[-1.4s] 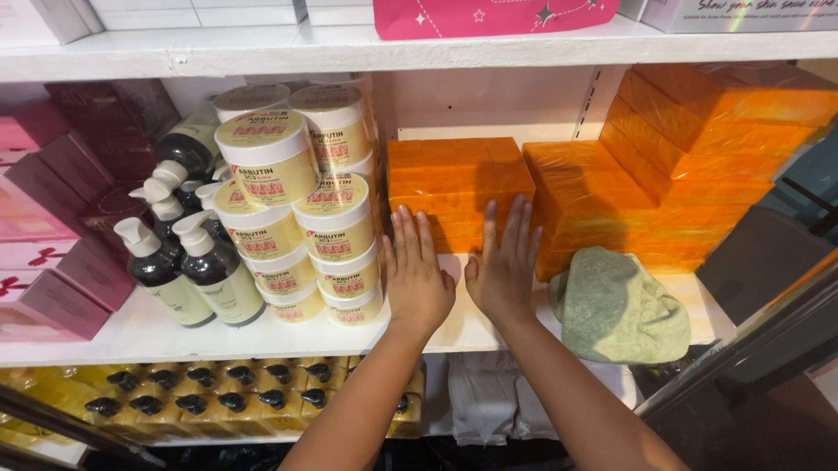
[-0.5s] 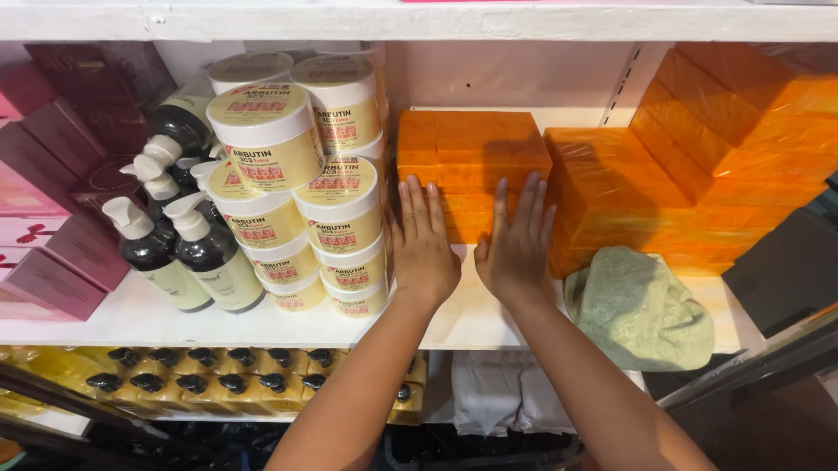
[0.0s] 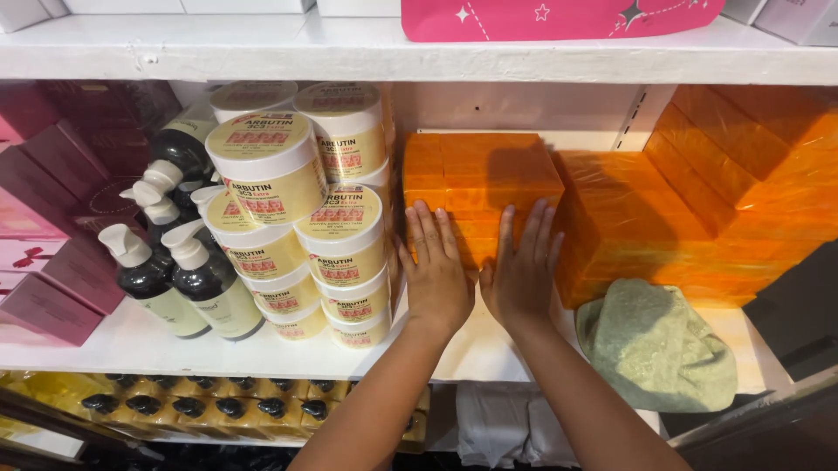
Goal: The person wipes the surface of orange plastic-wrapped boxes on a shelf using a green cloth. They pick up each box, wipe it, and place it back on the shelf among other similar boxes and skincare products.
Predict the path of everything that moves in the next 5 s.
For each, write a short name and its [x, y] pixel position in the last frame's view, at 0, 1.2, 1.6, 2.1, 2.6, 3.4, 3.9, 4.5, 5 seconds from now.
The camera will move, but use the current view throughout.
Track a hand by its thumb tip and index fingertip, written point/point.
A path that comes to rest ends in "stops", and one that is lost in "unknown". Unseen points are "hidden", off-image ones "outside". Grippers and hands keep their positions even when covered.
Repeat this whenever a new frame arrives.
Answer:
orange plastic-wrapped box: [628, 204] [628, 204] [628, 204] [628, 204] [628, 204] [628, 204] [628, 204] [628, 213] [603, 230]
left hand: [473, 265]/[435, 210] [472, 246]/[420, 189] [470, 240]/[417, 183] [468, 259]/[435, 199] [460, 253]/[433, 190] [559, 255]/[530, 196] [670, 284]/[628, 217] [669, 285]/[601, 231] [648, 258]/[630, 250]
right hand: [486, 263]/[513, 207] [514, 239]/[547, 191] [507, 221]/[544, 168] [504, 243]/[546, 185] [491, 253]/[513, 198] [568, 271]/[579, 220] [692, 288]/[714, 237] [694, 281]/[735, 245] [679, 263]/[671, 255]

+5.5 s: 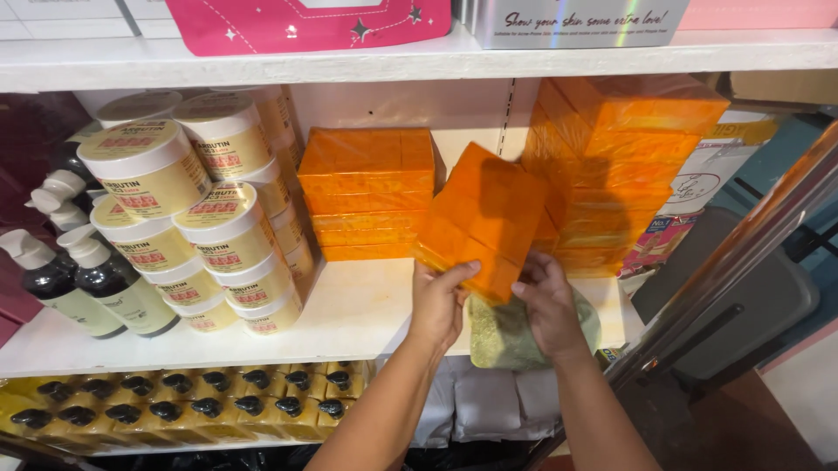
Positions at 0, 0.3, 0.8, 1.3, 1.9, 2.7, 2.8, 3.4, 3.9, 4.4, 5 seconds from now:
green cloth: [513, 332] [531, 323] [517, 294] [378, 313] [406, 310] [407, 291] [381, 300] [409, 303] [376, 315] [342, 284] [340, 241]
orange plastic-wrapped box: [482, 222] [438, 254] [400, 316] [374, 320] [381, 318] [380, 316] [394, 317] [376, 314] [391, 300] [371, 309] [379, 296]
left hand: [475, 265]/[453, 229] [376, 280]/[377, 243] [330, 309]/[344, 285] [317, 284]/[321, 265] [296, 277]/[324, 261] [296, 276]/[328, 262] [296, 275]/[329, 261] [297, 274]/[327, 260] [297, 275]/[325, 261] [303, 287]/[330, 266] [341, 288]/[346, 269]
right hand: [520, 286]/[522, 251] [477, 326]/[500, 266] [523, 288]/[545, 257] [343, 313]/[363, 260] [385, 312]/[396, 264] [370, 276]/[387, 234] [346, 297]/[360, 246] [378, 317]/[404, 278] [377, 347]/[373, 302] [361, 319]/[363, 260] [350, 265]/[375, 228]

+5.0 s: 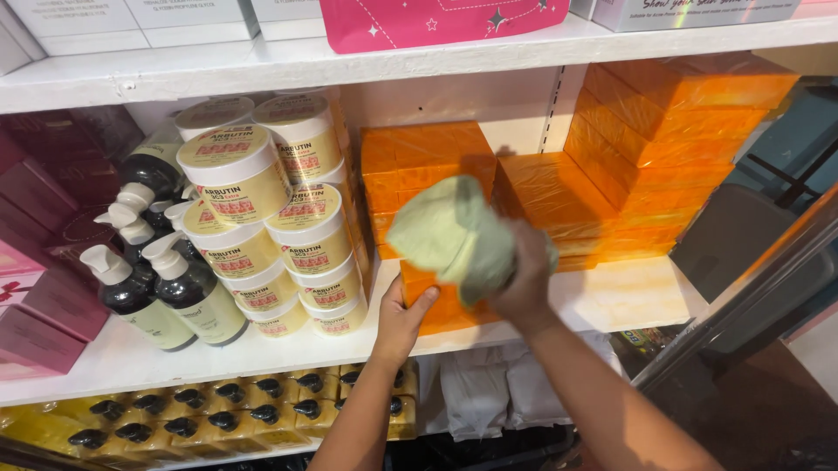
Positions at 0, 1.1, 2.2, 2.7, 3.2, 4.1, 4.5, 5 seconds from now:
green cloth: [461, 241] [477, 252] [529, 269] [512, 292] [482, 301] [510, 275] [533, 269] [565, 247]
orange plastic-wrapped box: [452, 296] [450, 276] [449, 271] [448, 277] [451, 270] [444, 278] [451, 276] [459, 274]
left hand: [434, 290]/[431, 270] [414, 269]/[416, 266] [410, 265]/[412, 266] [409, 269]/[414, 266] [405, 267]/[414, 271] [423, 272]/[416, 267] stops
right hand: [465, 266]/[493, 225] [456, 298]/[498, 244] [484, 312]/[504, 273] [497, 320]/[501, 279] [465, 340]/[452, 284] [488, 300]/[485, 259] [532, 300]/[515, 257] [579, 285]/[560, 266]

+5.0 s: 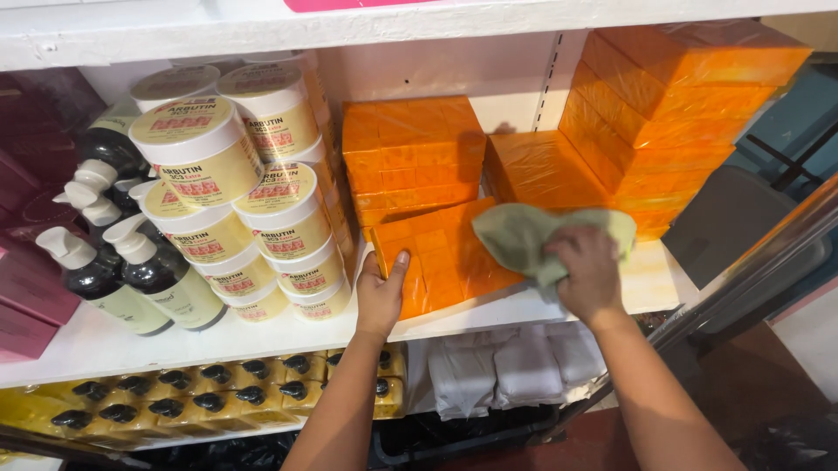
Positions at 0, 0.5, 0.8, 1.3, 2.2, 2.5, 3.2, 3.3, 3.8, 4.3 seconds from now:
green cloth: [550, 242] [564, 269] [602, 279] stops
orange plastic-wrapped box: [445, 258] [444, 257] [449, 257] [459, 264] [470, 244] [450, 168] [424, 135] [423, 132] [419, 116] [419, 116]
left hand: [404, 255]/[400, 250] [410, 260]/[400, 245] [415, 270]/[403, 241] [411, 297]/[385, 256] [415, 289]/[388, 234] [398, 228]/[351, 177] [379, 159]/[328, 135] [380, 159]/[328, 138] [402, 207]/[344, 155] [414, 223]/[374, 163]
right hand: [570, 270]/[551, 250] [552, 262]/[558, 233] [524, 269]/[515, 258] [546, 233]/[537, 252] [564, 250]/[550, 221] [549, 192]/[546, 150] [486, 145]/[497, 114] [483, 144]/[496, 117] [446, 206]/[457, 155] [435, 220]/[450, 159]

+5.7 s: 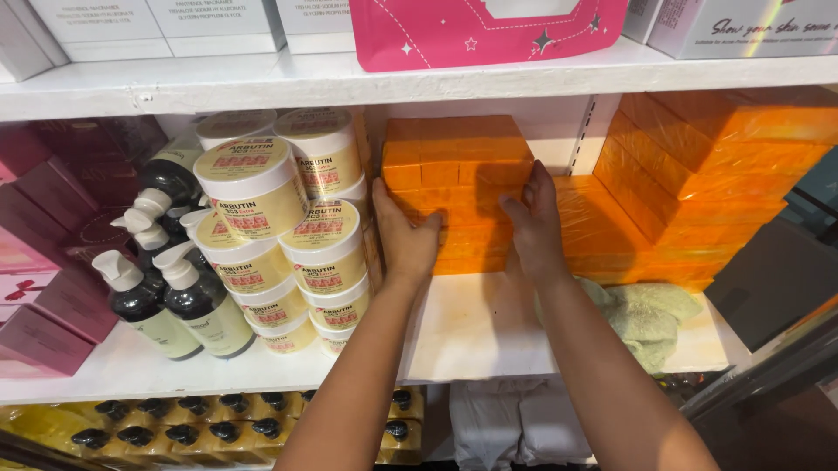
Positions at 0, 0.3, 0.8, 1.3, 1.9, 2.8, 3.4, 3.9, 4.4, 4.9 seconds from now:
green cloth: [642, 322] [642, 322] [642, 322] [642, 322] [642, 322] [642, 322] [642, 322] [602, 322] [514, 325] [580, 303]
orange plastic-wrapped box: [592, 220] [592, 220] [592, 220] [592, 220] [592, 220] [602, 246] [544, 294] [461, 321] [477, 324] [484, 327]
left hand: [438, 212]/[377, 179] [444, 208]/[380, 173] [469, 219]/[398, 180] [564, 263]/[517, 200] [619, 301]/[613, 243] [583, 264]/[568, 276] [518, 326]/[514, 291] [421, 354]/[429, 314] [438, 337]/[450, 300] [448, 351]/[463, 294]
right hand: [505, 201]/[526, 157] [495, 202]/[529, 158] [500, 217]/[537, 160] [585, 259]/[619, 196] [648, 298]/[657, 248] [651, 263]/[645, 264] [568, 365]/[555, 341] [560, 341]/[597, 312] [484, 346]/[519, 308] [561, 313]/[591, 282]

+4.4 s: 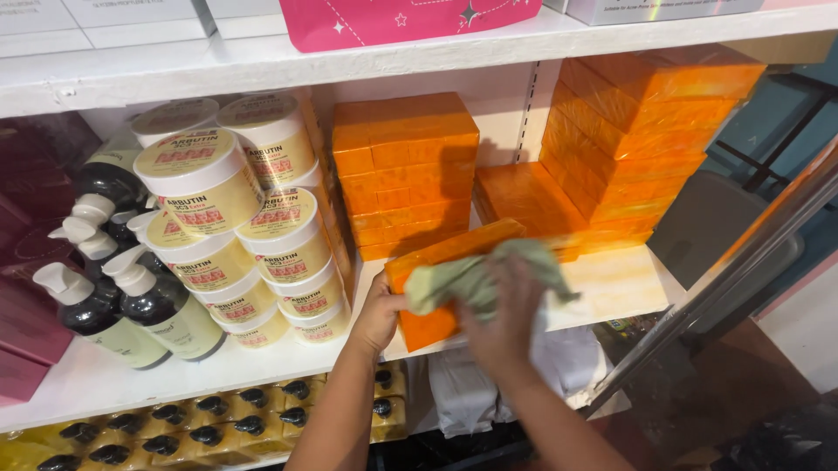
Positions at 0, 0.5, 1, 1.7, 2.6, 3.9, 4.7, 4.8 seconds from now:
green cloth: [484, 279] [540, 251] [494, 226] [467, 225] [483, 241] [520, 272] [538, 288] [538, 290]
left hand: [417, 300]/[424, 265] [428, 310]/[436, 258] [437, 301]/[431, 260] [437, 299]/[427, 265] [436, 294]/[427, 257] [423, 279]/[419, 263] [433, 289]/[428, 266] [428, 283]/[424, 261]
right hand: [460, 301]/[487, 261] [524, 261]/[547, 231] [486, 250]/[497, 218] [442, 221]/[465, 222] [431, 238]/[449, 222] [484, 311]/[514, 274] [526, 312]/[540, 275] [524, 314]/[542, 281]

